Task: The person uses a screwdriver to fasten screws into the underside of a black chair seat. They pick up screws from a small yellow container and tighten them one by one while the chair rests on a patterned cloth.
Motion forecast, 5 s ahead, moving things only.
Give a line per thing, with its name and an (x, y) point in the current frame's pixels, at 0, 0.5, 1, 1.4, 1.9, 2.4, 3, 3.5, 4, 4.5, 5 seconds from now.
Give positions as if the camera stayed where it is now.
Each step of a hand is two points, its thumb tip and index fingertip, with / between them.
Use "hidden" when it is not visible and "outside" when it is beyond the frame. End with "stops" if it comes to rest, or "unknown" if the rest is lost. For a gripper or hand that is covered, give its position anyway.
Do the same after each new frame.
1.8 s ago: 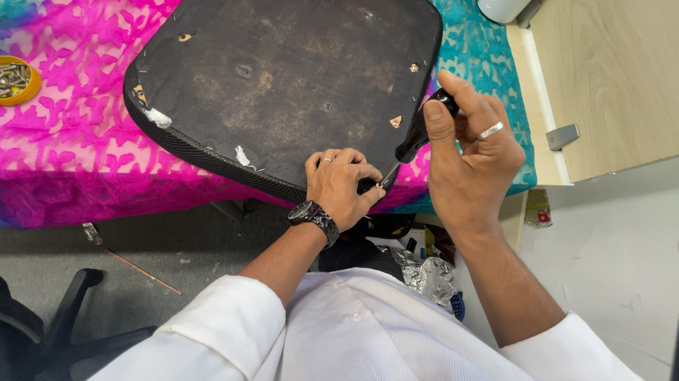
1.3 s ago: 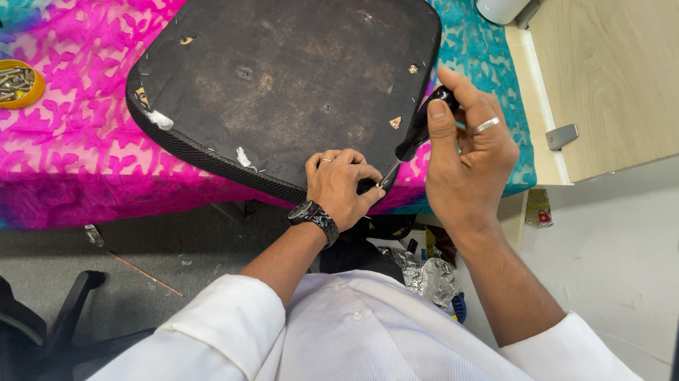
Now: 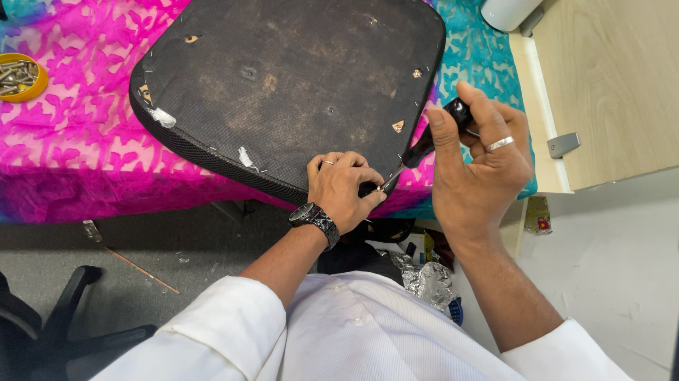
right hand: (437, 113)/(460, 85) (445, 117)/(461, 90) (455, 110)/(454, 84) (456, 118)/(464, 91) (442, 115)/(461, 90) (435, 121)/(456, 97) (455, 123)/(478, 84) (447, 119)/(462, 83) (435, 125)/(456, 103) (451, 116)/(465, 90) (452, 115)/(462, 81)

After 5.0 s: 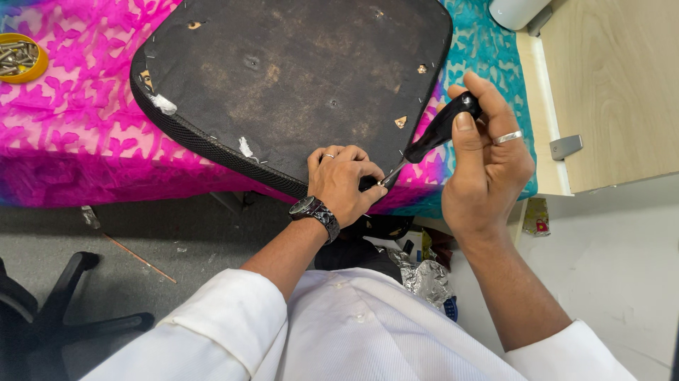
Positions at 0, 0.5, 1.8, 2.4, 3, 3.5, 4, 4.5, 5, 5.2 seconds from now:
black-handled screwdriver: (425, 143) (418, 143) (429, 146) (433, 145) (433, 139) (440, 141) (444, 139) (443, 146) (429, 148) (421, 152)
right hand: (460, 111)/(472, 76) (434, 110)/(453, 83) (450, 116)/(474, 93) (449, 109)/(477, 89) (457, 102)/(480, 77) (484, 112)/(507, 77) (486, 101)/(497, 79) (477, 112)/(502, 91) (442, 125)/(492, 81) (437, 135)/(462, 98)

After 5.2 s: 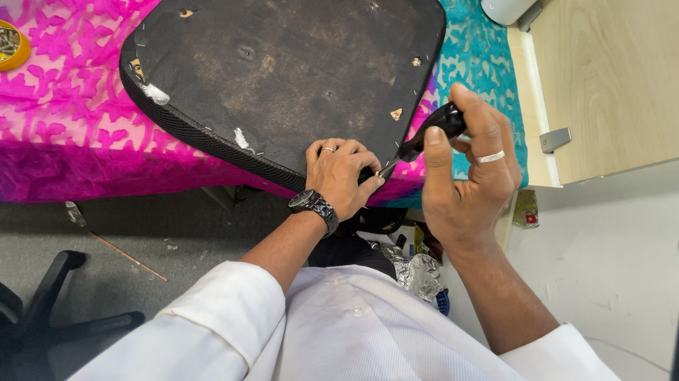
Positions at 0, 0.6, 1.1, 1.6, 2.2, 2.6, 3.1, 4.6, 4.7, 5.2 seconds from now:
right hand: (434, 126)/(459, 87) (430, 112)/(452, 82) (447, 111)/(461, 81) (432, 107)/(458, 76) (445, 109)/(464, 73) (454, 105)/(471, 67) (426, 104)/(450, 69) (445, 106)/(467, 84) (446, 109)/(468, 79) (452, 104)/(473, 61)

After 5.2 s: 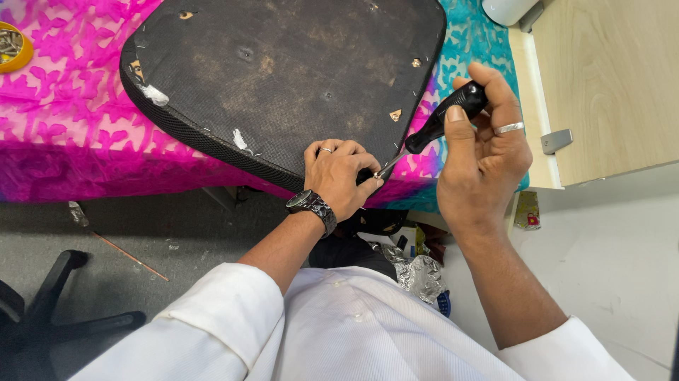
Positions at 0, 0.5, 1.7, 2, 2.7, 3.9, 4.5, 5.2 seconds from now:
black-handled screwdriver: (426, 133) (423, 134) (430, 139) (432, 140) (434, 130) (454, 135) (459, 146) (452, 139)
right hand: (451, 104)/(472, 62) (431, 110)/(459, 77) (478, 114)/(484, 79) (480, 119)/(492, 81) (468, 94)/(486, 61) (489, 114)/(508, 80) (476, 117)/(509, 90) (462, 122)/(496, 90)

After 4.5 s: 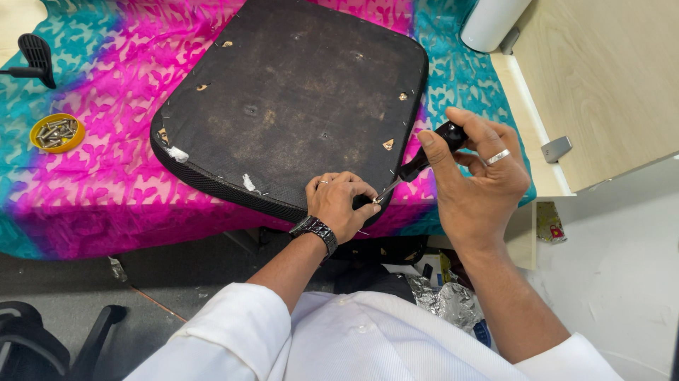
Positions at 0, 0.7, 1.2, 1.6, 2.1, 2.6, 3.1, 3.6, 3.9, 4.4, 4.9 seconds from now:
black-handled screwdriver: (419, 162) (415, 157) (405, 158) (402, 160) (400, 160) (393, 158) (395, 157) (414, 143) (407, 145) (402, 141) (399, 141)
small metal screw: (376, 201) (375, 200) (372, 201) (372, 201) (372, 202) (369, 204) (371, 206) (366, 215) stops
left hand: (377, 208)/(375, 203) (377, 207)/(374, 200) (376, 206)/(371, 201) (376, 207)/(371, 202) (377, 207)/(372, 202) (375, 212)/(370, 206) (379, 212)/(368, 208) (373, 220)/(364, 217) (368, 221)/(367, 214) stops
right hand: (427, 135)/(450, 110) (420, 142)/(442, 111) (416, 141)/(436, 101) (408, 132)/(426, 109) (399, 139)/(426, 99) (393, 145)/(410, 104) (389, 146)/(408, 100) (422, 117)/(445, 80) (414, 119)/(435, 84) (413, 112)/(434, 78) (412, 110)/(431, 80)

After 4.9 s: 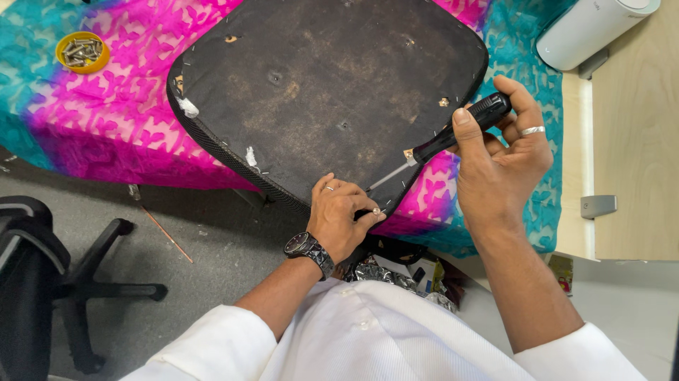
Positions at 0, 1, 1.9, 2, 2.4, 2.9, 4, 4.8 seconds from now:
black-handled screwdriver: (436, 144) (457, 159) (491, 175) (486, 177) (478, 177) (475, 180) (470, 176) (395, 215)
small metal screw: (377, 211) (374, 209) (392, 208) (392, 205) hidden hidden hidden hidden
left hand: (379, 214)/(375, 211) (378, 213)/(372, 212) (392, 210)/(373, 218) (389, 210)/(374, 218) (370, 217)/(369, 210) (370, 208)/(365, 211) (369, 221)/(366, 217) (371, 223)/(359, 223)
right hand: (462, 113)/(495, 83) (492, 127)/(517, 104) (534, 145)/(562, 126) (529, 146)/(555, 129) (520, 148)/(542, 130) (515, 150)/(536, 133) (505, 142)/(523, 126) (375, 233)/(374, 214)

